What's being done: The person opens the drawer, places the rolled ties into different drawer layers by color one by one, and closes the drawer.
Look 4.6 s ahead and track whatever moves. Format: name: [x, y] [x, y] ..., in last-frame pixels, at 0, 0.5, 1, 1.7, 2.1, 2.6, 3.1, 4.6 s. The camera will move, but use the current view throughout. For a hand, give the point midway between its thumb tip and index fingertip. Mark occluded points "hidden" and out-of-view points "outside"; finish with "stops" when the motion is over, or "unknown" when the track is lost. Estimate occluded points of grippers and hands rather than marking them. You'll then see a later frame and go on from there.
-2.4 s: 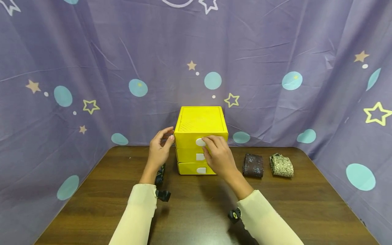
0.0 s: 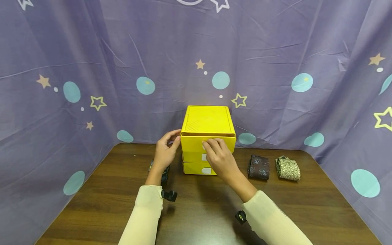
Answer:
yellow drawer with white handle: [208, 142] [208, 143] [209, 145] [209, 147] [209, 149] [209, 152] [208, 155] [208, 163]
right hand: [202, 146] [201, 147] [201, 149] [201, 153] [201, 156] [201, 160] [200, 165] [198, 177]

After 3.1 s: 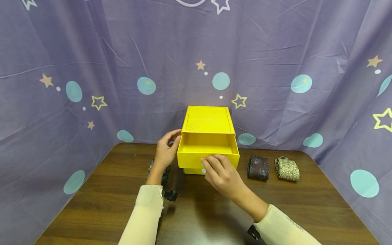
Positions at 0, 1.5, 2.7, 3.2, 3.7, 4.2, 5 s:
yellow drawer with white handle: [208, 154] [208, 162] [208, 167] stops
right hand: [200, 164] [198, 176] [198, 186] [199, 186] [230, 164] [257, 150] [272, 153]

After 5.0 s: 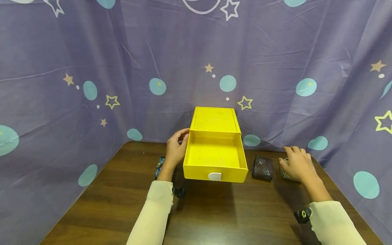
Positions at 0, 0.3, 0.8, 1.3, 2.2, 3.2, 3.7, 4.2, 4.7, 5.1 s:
rolled green-gold patterned tie: [290, 170] [290, 170] [290, 170] [288, 168] [289, 162] [290, 141] [284, 127] [271, 122] [259, 121] [247, 125]
right hand: [277, 153] [279, 159] [282, 171] [283, 171] [284, 165] [288, 143] [283, 127] [269, 122] [259, 122] [247, 126]

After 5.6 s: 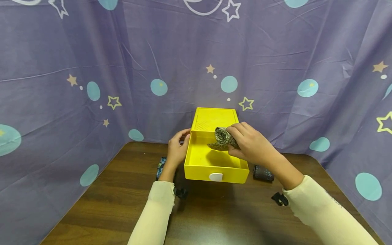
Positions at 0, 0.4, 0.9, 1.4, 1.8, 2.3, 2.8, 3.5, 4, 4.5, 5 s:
rolled green-gold patterned tie: [225, 138] [213, 145] [213, 146] [215, 148] [217, 151] stops
right hand: [223, 138] [213, 148] [212, 150] [209, 153] [207, 155] [209, 152] [208, 148] [204, 159] [201, 169] [201, 178] [203, 180]

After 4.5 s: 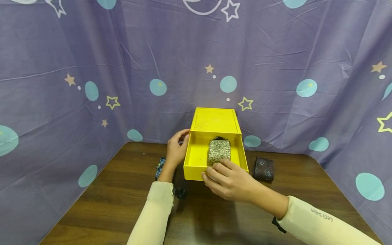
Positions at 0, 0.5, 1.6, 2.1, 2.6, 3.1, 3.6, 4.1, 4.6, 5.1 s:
yellow drawer with white handle: [216, 165] [215, 165] [216, 162] [216, 162] [217, 160] [217, 157] [217, 154] [216, 152] [217, 151] [216, 149]
right hand: [201, 179] [203, 180] [205, 176] [205, 176] [205, 173] [206, 168] [205, 164] [205, 161] [205, 159] [205, 156]

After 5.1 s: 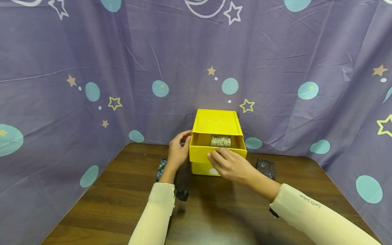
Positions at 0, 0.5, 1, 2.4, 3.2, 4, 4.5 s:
yellow drawer with white handle: [218, 150] [218, 148] [218, 147] [217, 144] stops
right hand: [207, 156] [207, 153] [206, 152] [206, 144] stops

